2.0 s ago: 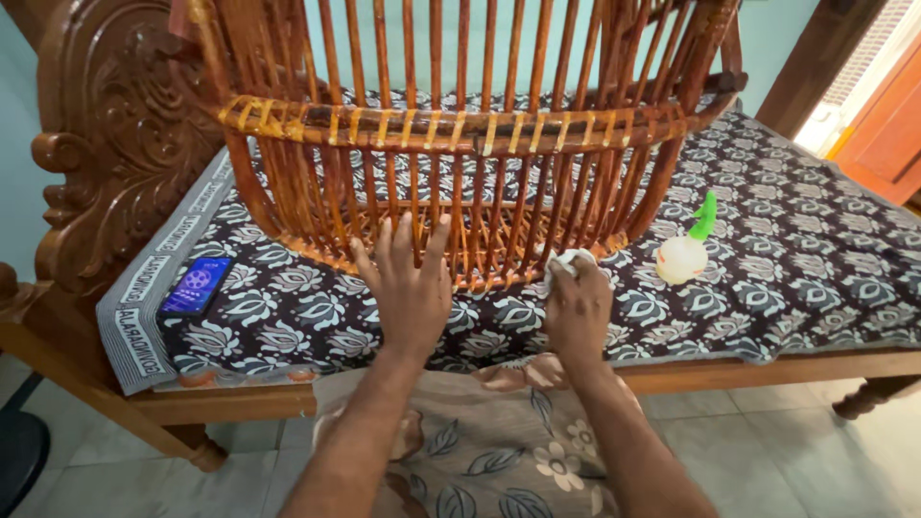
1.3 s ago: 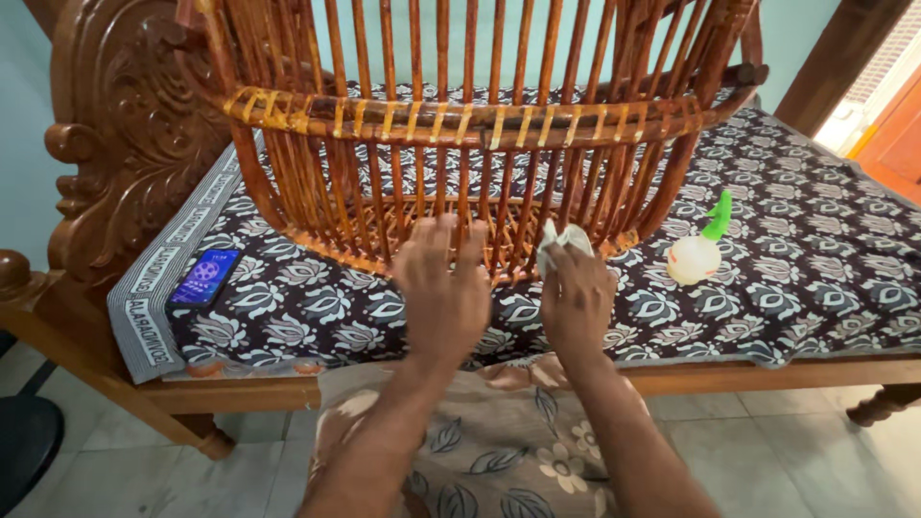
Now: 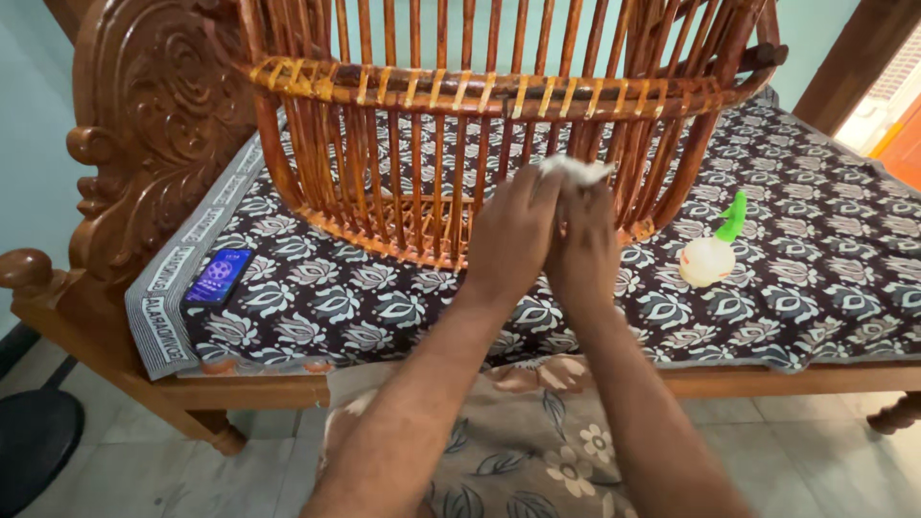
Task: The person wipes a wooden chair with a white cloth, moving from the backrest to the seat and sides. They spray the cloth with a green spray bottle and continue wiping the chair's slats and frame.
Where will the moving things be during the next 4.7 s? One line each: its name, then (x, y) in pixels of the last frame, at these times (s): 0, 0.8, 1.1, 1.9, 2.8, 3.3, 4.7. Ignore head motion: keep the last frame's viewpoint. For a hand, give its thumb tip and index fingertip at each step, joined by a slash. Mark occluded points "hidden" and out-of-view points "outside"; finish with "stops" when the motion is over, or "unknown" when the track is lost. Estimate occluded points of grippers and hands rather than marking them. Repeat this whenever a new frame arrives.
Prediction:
white cloth: (574, 171) (540, 164) (542, 213) (516, 217) (485, 249) (477, 148) (471, 174)
wooden cane chair: (497, 101) (497, 101) (497, 101) (497, 101) (497, 101) (497, 101) (453, 114)
left hand: (547, 204)/(555, 179) (520, 179)/(520, 159) (531, 222)/(522, 206) (504, 233)/(503, 218) (473, 257)/(470, 251) (460, 168)/(450, 138) (471, 195)/(451, 151)
right hand: (557, 217)/(565, 172) (529, 300)/(561, 247) (530, 305)/(565, 250) (532, 304)/(562, 253) (529, 227)/(554, 172) (530, 188)/(544, 143) (507, 138)/(524, 74)

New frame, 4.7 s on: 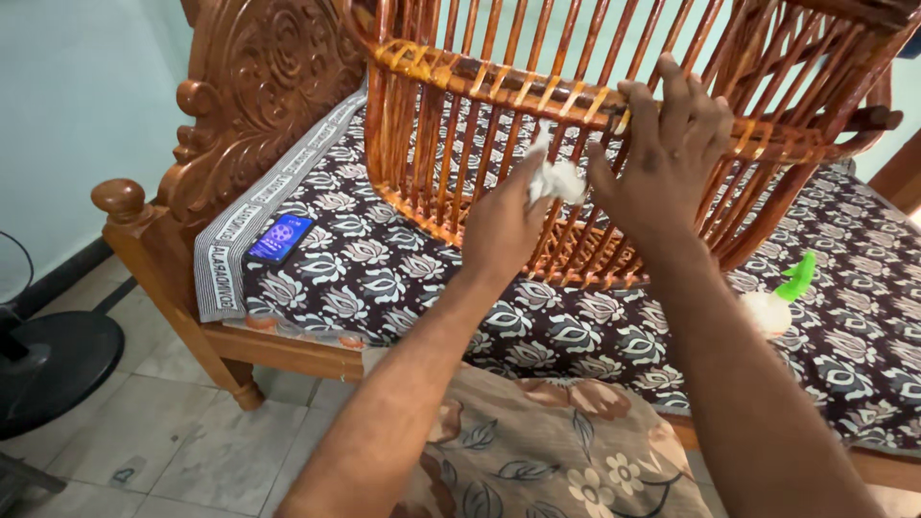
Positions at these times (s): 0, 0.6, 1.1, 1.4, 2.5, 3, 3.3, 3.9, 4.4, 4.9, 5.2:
white cloth: (555, 177) (551, 193) (539, 166) (534, 185) (538, 134) (572, 169) (562, 185) (519, 269) (540, 174) (545, 181) (546, 186)
wooden cane chair: (612, 112) (605, 115) (600, 112) (599, 120) (614, 111) (611, 128) (609, 140) (608, 134) stops
left hand: (551, 197)/(540, 153) (544, 209)/(530, 189) (528, 179)/(521, 153) (530, 201)/(516, 191) (523, 144)/(510, 128) (549, 180)/(537, 159) (548, 206)/(537, 190) (502, 276)/(503, 259) (528, 192)/(515, 159) (550, 197)/(523, 198) (559, 201)/(528, 150)
right hand: (598, 149)/(630, 92) (606, 143)/(627, 100) (604, 139)/(629, 100) (601, 146)/(628, 107) (606, 145)/(639, 107) (636, 156)/(668, 123) (585, 169)/(597, 124) (588, 153)/(598, 112) (586, 150)/(598, 111) (565, 178)/(577, 157) (580, 181)/(585, 172)

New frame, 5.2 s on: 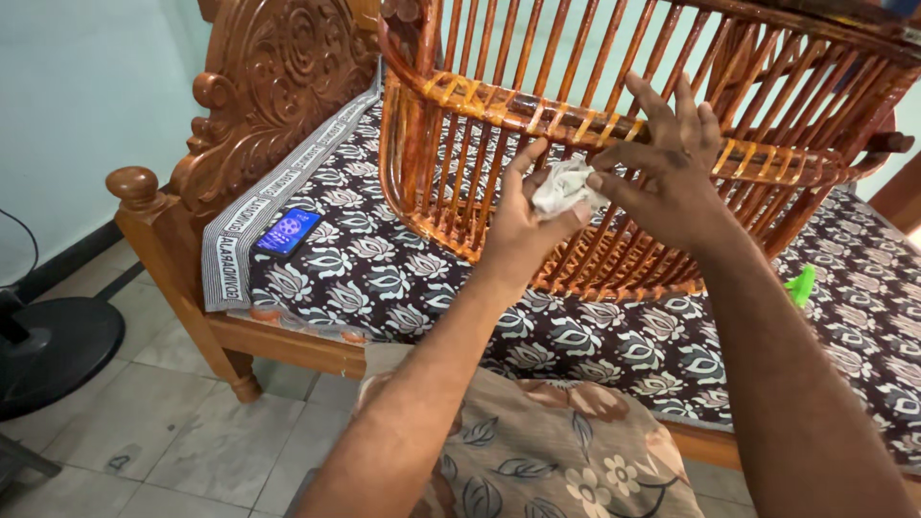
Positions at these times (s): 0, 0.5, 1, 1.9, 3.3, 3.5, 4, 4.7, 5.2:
white cloth: (566, 189) (562, 193) (577, 199) (558, 206) (528, 254) (511, 279) (540, 166) (500, 280) (507, 179)
left hand: (578, 203)/(549, 154) (552, 196)/(559, 184) (562, 192)/(567, 184) (507, 207)/(515, 199) (515, 266)/(525, 230) (508, 297)/(513, 270) (521, 166)/(519, 135) (492, 273)/(495, 255) (498, 186)/(512, 154)
right hand: (597, 185)/(601, 177) (608, 179)/(606, 172) (598, 196)/(607, 191) (612, 183)/(617, 180) (605, 183)/(594, 175) (605, 190)/(592, 179) (602, 187)/(595, 176) (600, 182)/(620, 138) (597, 168)/(610, 122)

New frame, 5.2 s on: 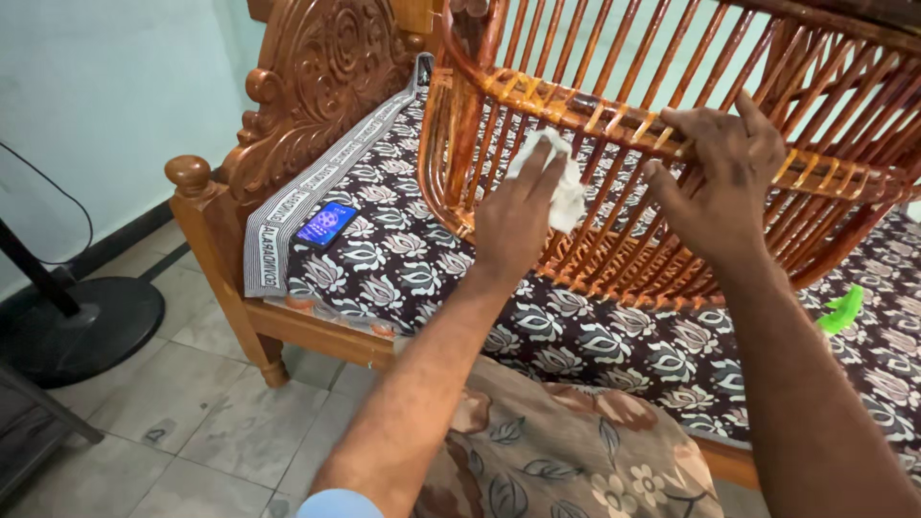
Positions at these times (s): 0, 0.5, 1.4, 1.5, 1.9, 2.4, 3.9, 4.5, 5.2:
white cloth: (554, 178) (546, 195) (531, 156) (525, 162) (504, 222) (500, 118) (471, 247) (454, 226) (505, 106)
wooden cane chair: (669, 138) (656, 135) (660, 149) (664, 147) (671, 151) (659, 141) (660, 151) (663, 150) (671, 169)
left hand: (545, 185)/(562, 153) (537, 205)/(549, 177) (531, 178)/(541, 138) (520, 185)/(546, 143) (504, 255)/(519, 212) (510, 163)/(511, 112) (464, 250)/(465, 236) (449, 208)/(444, 192) (512, 128)/(505, 85)
right hand: (648, 171)/(666, 125) (577, 147)/(605, 87) (576, 158)/(599, 108) (575, 159)/(601, 108) (572, 158)/(597, 111) (576, 152)/(603, 104) (574, 161)/(599, 116) (585, 155)/(611, 111) (552, 165)/(578, 117)

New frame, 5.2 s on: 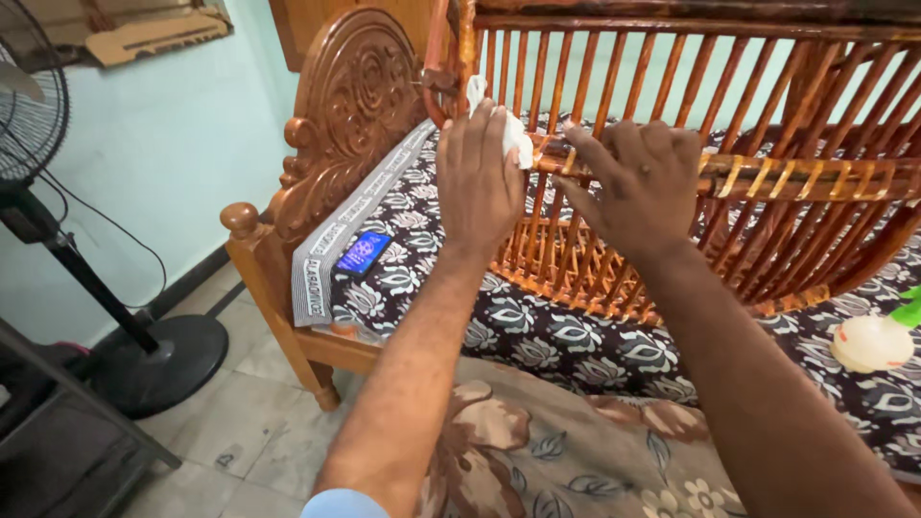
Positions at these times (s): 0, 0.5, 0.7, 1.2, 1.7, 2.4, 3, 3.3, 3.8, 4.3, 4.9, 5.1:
white cloth: (504, 129) (503, 135) (508, 130) (682, 58) (743, 35) (713, 99) (718, 107) (725, 117) (718, 112) (731, 66) (705, 27) (559, 14)
wooden cane chair: (676, 170) (684, 170) (695, 162) (684, 156) (686, 160) (682, 161) (679, 160) (678, 161) (677, 161) (685, 162) (676, 165) (668, 165)
left hand: (512, 149)/(501, 110) (601, 97)/(608, 47) (595, 99)/(607, 51) (604, 93)/(582, 102) (619, 136)/(573, 119) (591, 143)/(564, 120) (589, 146)/(568, 120) (585, 145)/(567, 121) (575, 145)/(558, 124) (582, 141)/(562, 126) (576, 148)/(559, 130) (575, 152)/(554, 124)
right hand: (557, 179)/(576, 131) (589, 160)/(616, 110) (619, 135)/(626, 120) (808, 32)/(785, 45) (680, 108)/(691, 48) (630, 165)/(636, 120) (628, 183)/(643, 124) (694, 149)/(699, 139) (698, 135)/(713, 139) (699, 88)/(680, 75) (627, 81)/(623, 29) (529, 89)/(497, 24)

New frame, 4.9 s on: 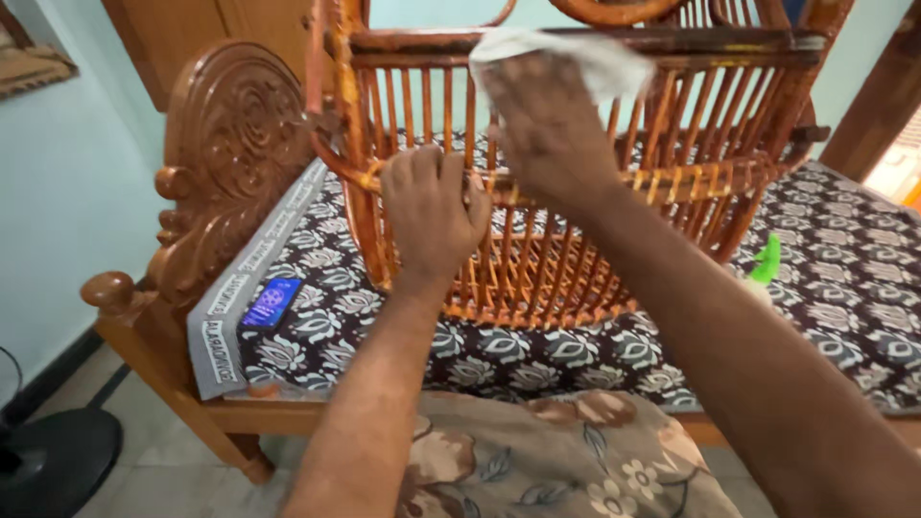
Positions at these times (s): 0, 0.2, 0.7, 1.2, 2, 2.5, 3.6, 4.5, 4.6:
white cloth: (564, 62) (433, 59) (433, 32) (613, 37) (766, 118) (755, 133) (760, 94) (681, 167) (597, 168)
left hand: (474, 180)/(455, 164) (473, 183)/(449, 159) (469, 186)/(449, 167) (475, 184)/(456, 164) (470, 183)/(453, 165) (456, 188)/(445, 167) (452, 190)/(443, 169) stops
right hand: (508, 113)/(495, 67) (419, 129)/(376, 72) (420, 90)/(390, 72) (581, 94)/(564, 84) (737, 130)/(740, 111) (724, 151)/(727, 145) (750, 109)/(792, 72) (666, 185)/(657, 182) (597, 193)/(581, 189)

